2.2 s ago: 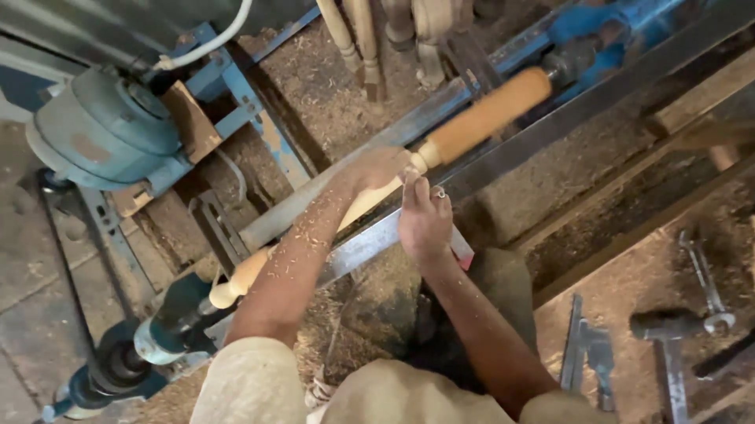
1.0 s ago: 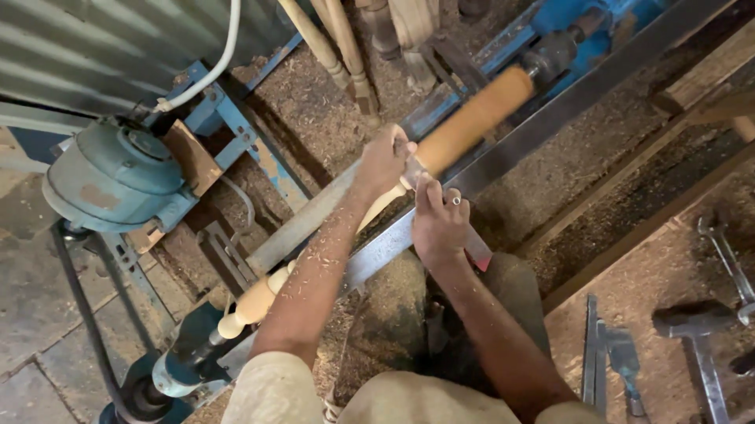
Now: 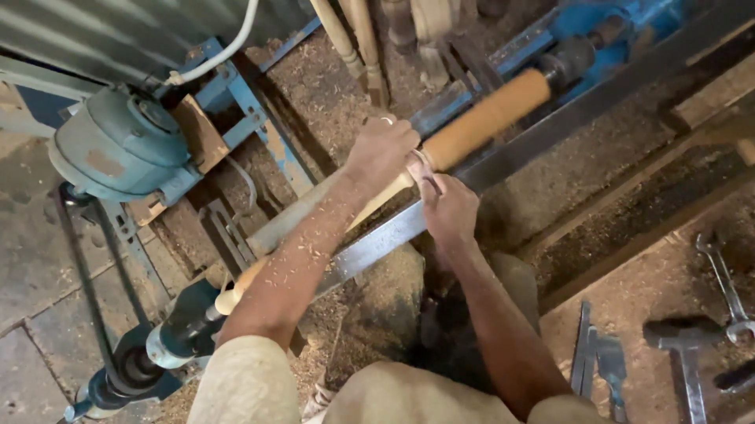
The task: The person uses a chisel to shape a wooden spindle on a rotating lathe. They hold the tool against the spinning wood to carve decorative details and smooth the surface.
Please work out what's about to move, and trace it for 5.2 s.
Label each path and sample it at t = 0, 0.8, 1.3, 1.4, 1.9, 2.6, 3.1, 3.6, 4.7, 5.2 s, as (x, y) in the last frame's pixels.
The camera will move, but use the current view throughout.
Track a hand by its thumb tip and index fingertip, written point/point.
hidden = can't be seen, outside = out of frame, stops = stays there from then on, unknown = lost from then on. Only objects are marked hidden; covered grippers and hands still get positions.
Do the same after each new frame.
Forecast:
flat steel file with red end: (439, 196) (446, 232) (424, 199) (423, 195) (431, 175) (442, 227) (436, 232) (428, 208) (658, 332) (620, 340)
left hand: (414, 155)/(410, 148) (411, 179)/(407, 176) (401, 169)/(402, 162) (401, 165)/(400, 159) (402, 142)/(402, 140) (405, 169)/(408, 173) (393, 169)/(393, 168) (404, 151)/(409, 147) (433, 219)/(431, 194) (535, 236)/(547, 223)
right hand: (427, 179)/(430, 180) (422, 205)/(417, 179) (415, 195)/(416, 184) (415, 184)/(420, 184) (425, 160)/(429, 163) (415, 204)/(414, 178) (411, 206)/(408, 182) (423, 175)/(430, 176) (552, 304)/(547, 299) (554, 349)/(564, 329)

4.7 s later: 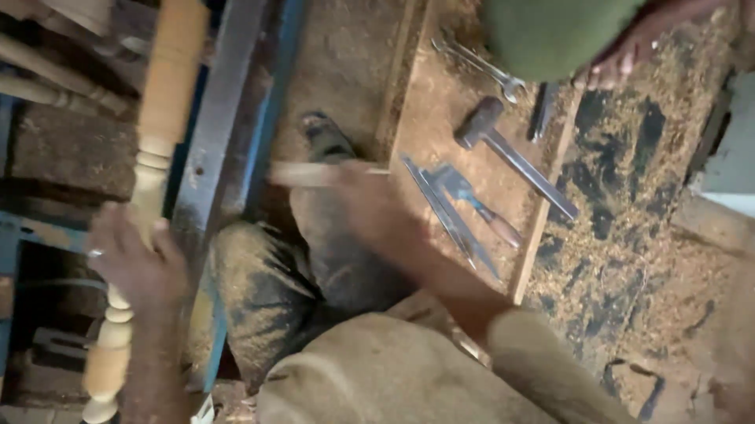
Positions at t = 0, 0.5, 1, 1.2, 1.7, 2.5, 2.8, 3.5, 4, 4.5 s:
flat steel file with red end: (336, 175) (400, 176) (426, 142) (437, 127) (468, 86) (468, 86) (468, 86) hidden hidden hidden
long flat steel turning chisel: (438, 212) (438, 212) (438, 212) (423, 198) (389, 164) (336, 113) (404, 103) (286, 155) (267, 146) (270, 145)
left hand: (166, 221)/(138, 204) (253, 161)/(248, 141) (280, 114)/(278, 101) (261, 102)/(253, 88) (347, 156)/(355, 137) (346, 111)/(347, 112) (414, 89)/(411, 89) (278, 145)/(286, 138) (189, 158)/(172, 123) (191, 159)/(169, 131)
right hand: (335, 194)/(334, 192) (406, 210)/(399, 190) (397, 176)/(392, 159) (387, 172)/(385, 156) (384, 177)/(392, 169) (394, 217)/(393, 198) (404, 201)/(405, 176) (309, 148)/(302, 129) (306, 153)/(304, 156) (300, 152)/(279, 139)

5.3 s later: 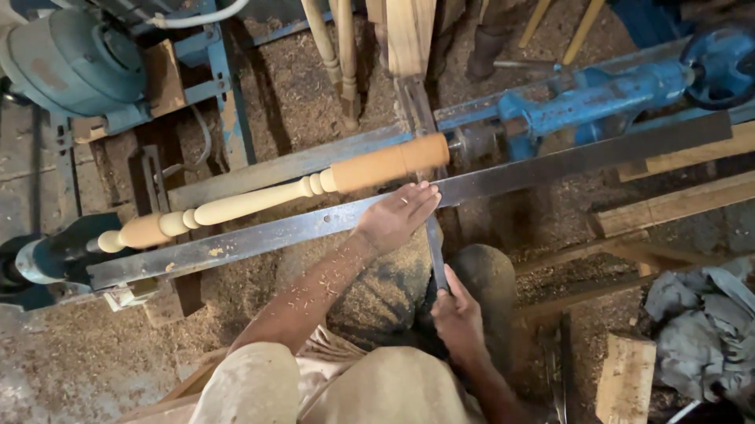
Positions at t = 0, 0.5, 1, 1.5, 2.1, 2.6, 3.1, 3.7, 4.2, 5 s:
long flat steel turning chisel: (434, 244) (437, 242) (442, 243) (441, 239) (435, 243) (437, 244) (447, 235) (438, 237) (439, 237) (453, 228)
right hand: (439, 293)/(442, 269) (444, 292)/(447, 265) (458, 289)/(457, 260) (461, 286)/(459, 256) (444, 289)/(445, 261) (437, 289)/(442, 260) (463, 281)/(462, 255) (439, 283)/(443, 257) (441, 282)/(445, 255) (480, 270)/(474, 241)

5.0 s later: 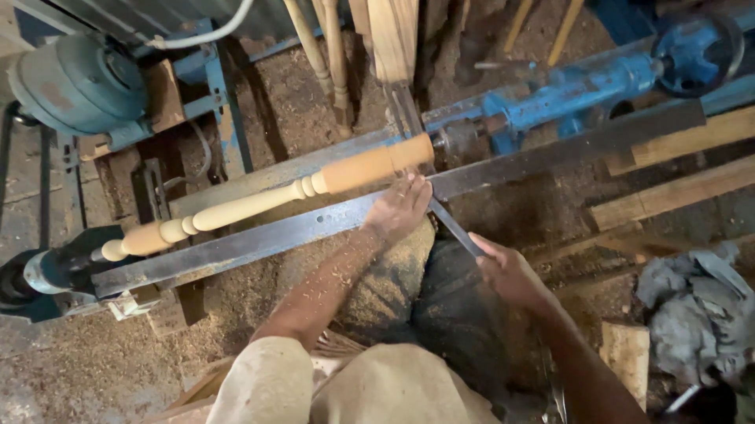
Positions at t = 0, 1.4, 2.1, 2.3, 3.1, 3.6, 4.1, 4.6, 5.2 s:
long flat steel turning chisel: (452, 225) (447, 224) (450, 277) (475, 220) (448, 232) (450, 231) (443, 231) (437, 230) (446, 227)
left hand: (422, 206)/(427, 186) (419, 196)/(430, 175) (443, 284)/(459, 251) (447, 243)/(448, 233) (428, 210)/(450, 189) (424, 215)/(438, 193) (421, 214)/(437, 192) (420, 209)/(439, 188) (425, 205)/(428, 189)
right hand: (480, 265)/(473, 237) (464, 262)/(462, 239) (459, 280)/(464, 258) (476, 266)/(497, 244) (454, 269)/(455, 245) (471, 268)/(466, 241) (458, 268)/(458, 247) (438, 267)/(441, 244) (472, 261)/(466, 237)

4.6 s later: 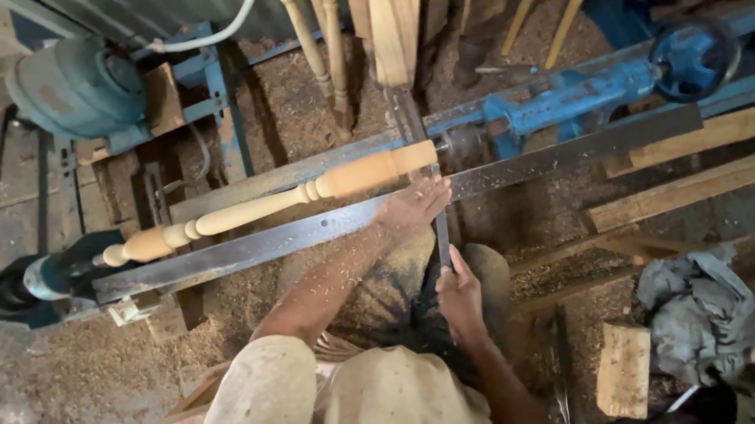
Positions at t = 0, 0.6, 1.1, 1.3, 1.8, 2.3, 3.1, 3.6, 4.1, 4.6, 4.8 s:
right hand: (442, 270)/(445, 247) (476, 265)/(470, 241) (453, 273)/(453, 249) (436, 275)/(439, 251) (467, 269)/(464, 244) (459, 271)/(456, 252) (472, 266)/(468, 240) (470, 267)/(465, 248) (452, 270)/(455, 247) (448, 266)/(451, 245) (465, 265)/(467, 241)

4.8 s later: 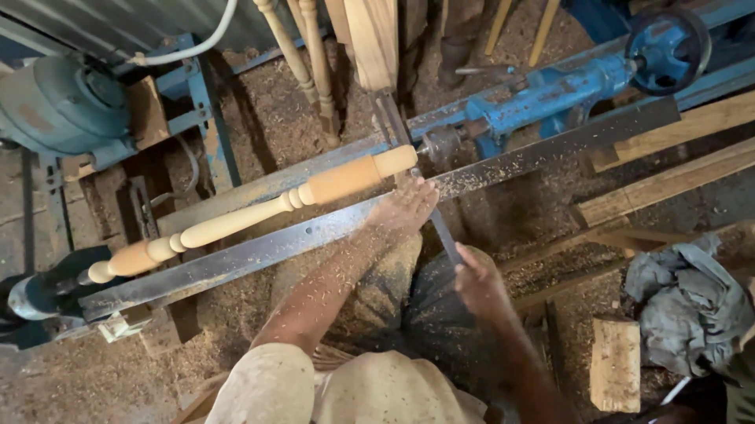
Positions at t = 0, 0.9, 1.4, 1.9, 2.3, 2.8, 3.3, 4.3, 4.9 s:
long flat steel turning chisel: (442, 230) (434, 231) (434, 229) (442, 232) (512, 209) (428, 250) stops
left hand: (422, 209)/(433, 189) (422, 210)/(427, 187) (428, 207)/(428, 183) (421, 217)/(439, 197) (485, 255)/(481, 246) (410, 225)/(424, 209) (410, 228)/(420, 205) (405, 225)/(413, 205) (406, 226)/(414, 206)
right hand: (459, 263)/(460, 239) (448, 263)/(445, 241) (444, 262)/(444, 240) (451, 272)/(453, 249) (488, 285)/(509, 263) (445, 295)/(439, 278) (441, 292)/(439, 268) (456, 281)/(451, 257) (447, 287)/(444, 265)

